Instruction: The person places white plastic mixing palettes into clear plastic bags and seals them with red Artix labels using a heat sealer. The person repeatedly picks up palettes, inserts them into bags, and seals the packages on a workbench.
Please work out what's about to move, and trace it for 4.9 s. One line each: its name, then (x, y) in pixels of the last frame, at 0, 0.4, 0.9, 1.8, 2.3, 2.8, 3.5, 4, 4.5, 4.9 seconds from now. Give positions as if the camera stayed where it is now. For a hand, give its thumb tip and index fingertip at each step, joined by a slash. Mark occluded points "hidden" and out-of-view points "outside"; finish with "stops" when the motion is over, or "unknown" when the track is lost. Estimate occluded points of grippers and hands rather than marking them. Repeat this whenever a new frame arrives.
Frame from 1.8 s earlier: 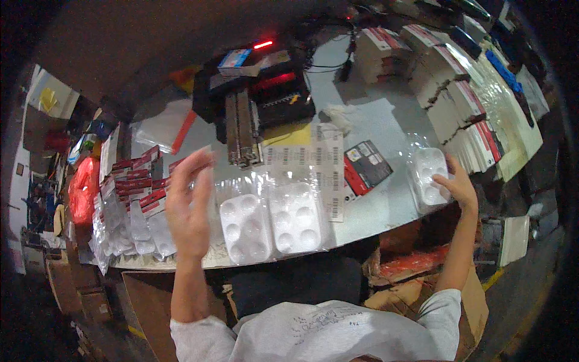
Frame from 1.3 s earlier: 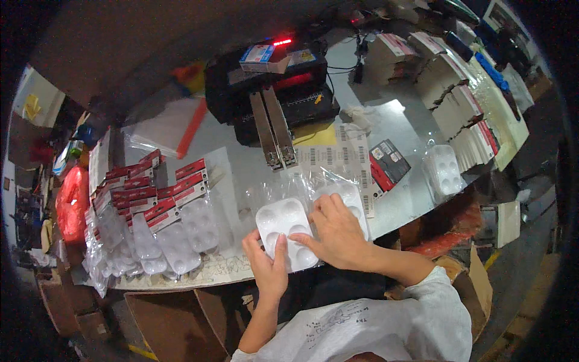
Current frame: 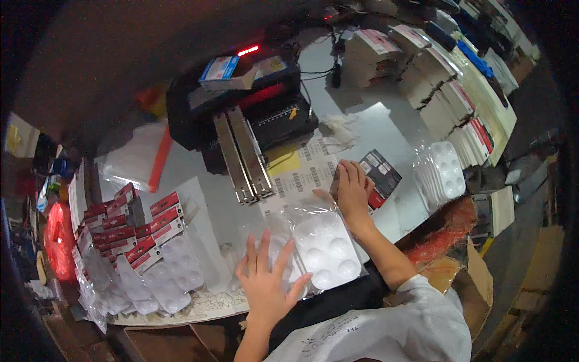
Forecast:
red Artix label: (378, 177) (378, 177) (378, 177) (367, 179) (363, 171) (278, 223) (265, 226) (253, 191) (170, 226) (170, 226)
bagged white palette: (276, 262) (276, 262) (276, 262) (276, 274) (273, 283) (277, 274) (276, 276) (268, 240) (179, 260) (179, 260)
bagged white palette: hidden hidden hidden hidden hidden hidden hidden (277, 295) (277, 295) (274, 274)
left hand: (307, 276)/(290, 243) (307, 285)/(288, 254) (304, 280)/(290, 251) (246, 260)/(239, 262) (247, 269)/(243, 256) (269, 248)/(274, 248) (244, 253)/(255, 259) (238, 216)/(246, 227) (175, 240)/(165, 237) (272, 238)/(266, 239)
right hand: (322, 191)/(342, 165) (317, 185)/(318, 159) (336, 130)/(330, 115) (353, 193)/(381, 159) (379, 168)/(375, 152) (287, 232)/(296, 221) (305, 233)/(313, 242) (289, 190)/(291, 199) (350, 182)/(371, 147) (355, 184)/(361, 160)

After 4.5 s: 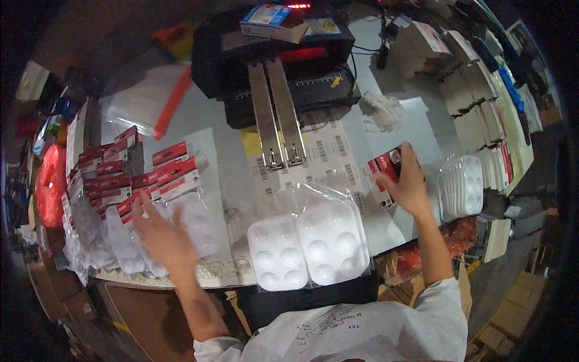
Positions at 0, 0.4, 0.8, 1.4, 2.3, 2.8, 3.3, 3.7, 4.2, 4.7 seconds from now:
red Artix label: (389, 170) (389, 173) (323, 196) (306, 200) (276, 157) (214, 172) (222, 180) stops
bagged white palette: (277, 252) (285, 254) (311, 265) (299, 258) (291, 227) (235, 236) (228, 227) stops
red Artix label: hidden hidden (402, 166) (402, 166) (402, 166) (385, 178) (391, 171) (388, 172) (374, 204) (312, 213)
bagged white palette: hidden hidden hidden hidden (282, 254) (282, 254) (282, 254) (282, 254) (296, 274) (301, 270)
left hand: (177, 198)/(165, 193) (291, 213)/(283, 213) (297, 233)/(297, 218) (269, 222)/(275, 221) (251, 184)/(255, 198) (193, 200)/(196, 202) (245, 221)/(222, 218) (223, 231)/(218, 230) (266, 246)/(271, 247) (289, 232)/(290, 234)
right hand: (376, 169)/(404, 139) (383, 173)/(393, 150) (315, 205)/(320, 182) (316, 197)/(327, 173) (317, 169)/(314, 178) (397, 145)/(393, 151) (366, 186)/(403, 154) (368, 186)/(399, 155) (365, 214)/(367, 175) (304, 234)/(313, 210)

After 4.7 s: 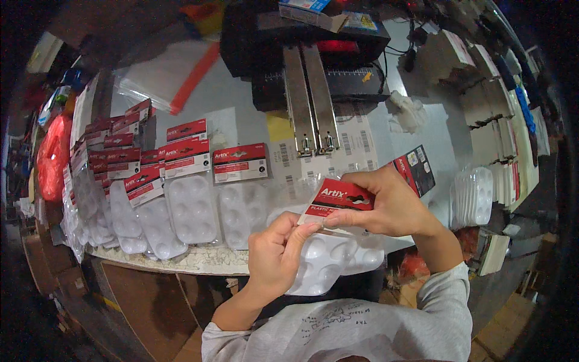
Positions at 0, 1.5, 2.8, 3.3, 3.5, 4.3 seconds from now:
red Artix label: (339, 205) (198, 176) stops
bagged white palette: (315, 262) (200, 229) stops
red Artix label: (412, 171) (408, 173) (357, 196) (326, 188) (320, 188) (301, 139)
bagged white palette: hidden (294, 243) (328, 256) (318, 251) (315, 254) (314, 209)
left hand: (311, 223)/(310, 225) (187, 200)/(174, 193) (321, 220)/(323, 220) (288, 211)/(293, 214) (283, 211)/(290, 215) (274, 163)/(279, 173)
right hand: (330, 226)/(338, 202) (383, 182)/(420, 155) (342, 217)/(358, 196) (363, 211)/(361, 211) (359, 208)/(354, 217) (341, 152)/(334, 160)

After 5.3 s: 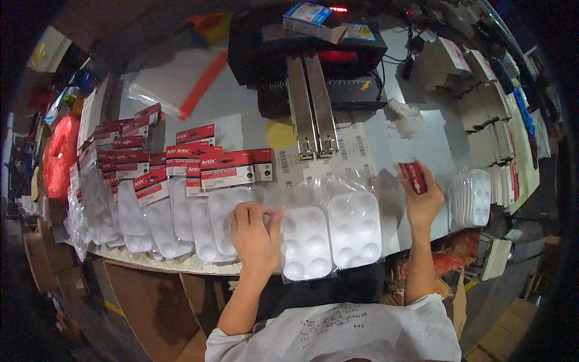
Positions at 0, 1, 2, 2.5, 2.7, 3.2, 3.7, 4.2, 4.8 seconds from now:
red Artix label: (413, 178) (344, 209) (301, 146) (237, 166) stops
bagged white palette: (305, 243) (323, 261) (313, 212) (246, 216) stops
red Artix label: hidden (400, 159) (400, 159) (393, 160) (390, 159) (394, 187) (347, 201) (323, 191) (305, 143)
bagged white palette: hidden hidden (319, 250) (319, 250) (319, 250) (354, 242) (332, 252) (323, 242) (320, 205)
left hand: (274, 214)/(264, 214) (311, 226)/(312, 230) (277, 171)/(281, 174) (325, 202)/(310, 195) (329, 199)/(314, 195) (328, 225)/(324, 220) (317, 221)/(318, 220) (285, 209)/(290, 212) (279, 168)/(282, 177)
right hand: (398, 179)/(413, 163) (340, 227)/(346, 199) (349, 158)/(346, 172) (368, 186)/(400, 151) (375, 182)/(402, 145) (377, 212)/(394, 171) (335, 210)/(351, 196) (357, 209)/(356, 218) (344, 166)/(337, 173)

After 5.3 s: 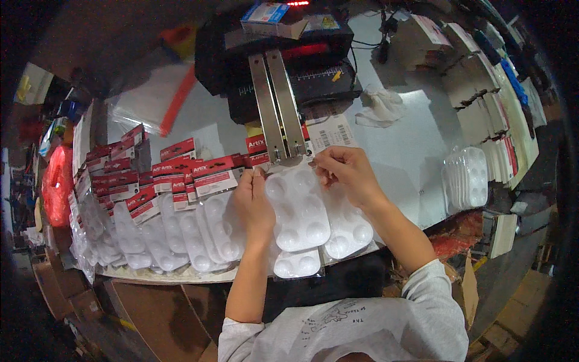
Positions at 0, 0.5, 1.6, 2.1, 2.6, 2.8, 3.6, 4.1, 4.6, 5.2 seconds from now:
stack of bagged white palettes: (467, 178) (467, 178) (467, 178) (461, 177) (423, 198) (382, 214) (441, 215) (426, 204) (305, 277) (290, 288)
red Artix label: (279, 145) (193, 171) (208, 181) stops
bagged white palette: (298, 209) (208, 220) (219, 228) stops
left hand: (257, 171)/(264, 181) (219, 200)/(206, 181) (205, 222)/(199, 202) (255, 232)/(236, 210) (284, 232)/(247, 209) (286, 227)/(245, 207) (401, 279)/(360, 199) (421, 246)/(405, 182) (288, 304)/(291, 252) (274, 312)/(279, 256)
right hand: (318, 156)/(315, 166) (375, 174)/(376, 169) (447, 178)/(461, 168) (478, 172)/(490, 171) (427, 202)/(424, 190) (384, 227)/(390, 201) (445, 244)/(454, 196) (401, 247)/(420, 191) (343, 294)/(338, 258) (320, 307)/(315, 266)

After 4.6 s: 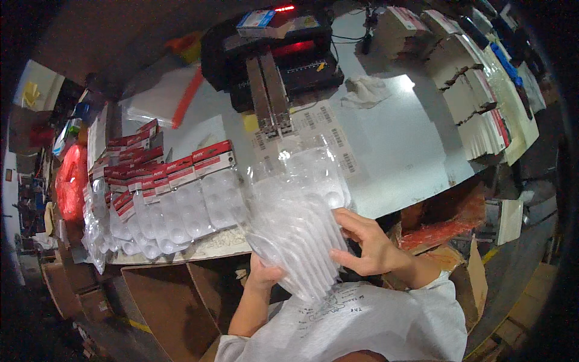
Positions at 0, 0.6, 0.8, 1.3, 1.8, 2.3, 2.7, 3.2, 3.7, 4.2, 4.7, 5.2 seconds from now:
stack of bagged white palettes: (297, 242) (284, 255) (282, 257) (329, 267) (370, 168) (365, 169) (365, 169) (365, 171) (371, 170) (370, 176) stops
tall stack of red Artix labels: (483, 133) (483, 133) (483, 133) (483, 133) (483, 133) (483, 133) (483, 133) (483, 133) (483, 133) (483, 133) (467, 149) (428, 134)
left hand: (279, 264)/(284, 219) (268, 278)/(277, 229) (267, 277)/(275, 231) (323, 316)/(294, 253) (273, 202)/(256, 191) (264, 207)/(240, 187) (253, 221)/(238, 197) (273, 209)/(241, 190) (259, 221)/(229, 192) (236, 204)/(219, 182) (243, 202)/(245, 196) (227, 208)/(230, 204)
right hand: (333, 256)/(327, 221) (311, 269)/(306, 231) (313, 279)/(307, 237) (333, 282)/(352, 225) (376, 164)/(375, 156) (352, 185)/(349, 172) (271, 232)/(283, 210) (333, 196)/(353, 167) (384, 176)/(394, 158) (493, 118)/(512, 119) (473, 142)/(497, 136) (431, 117)/(456, 88)

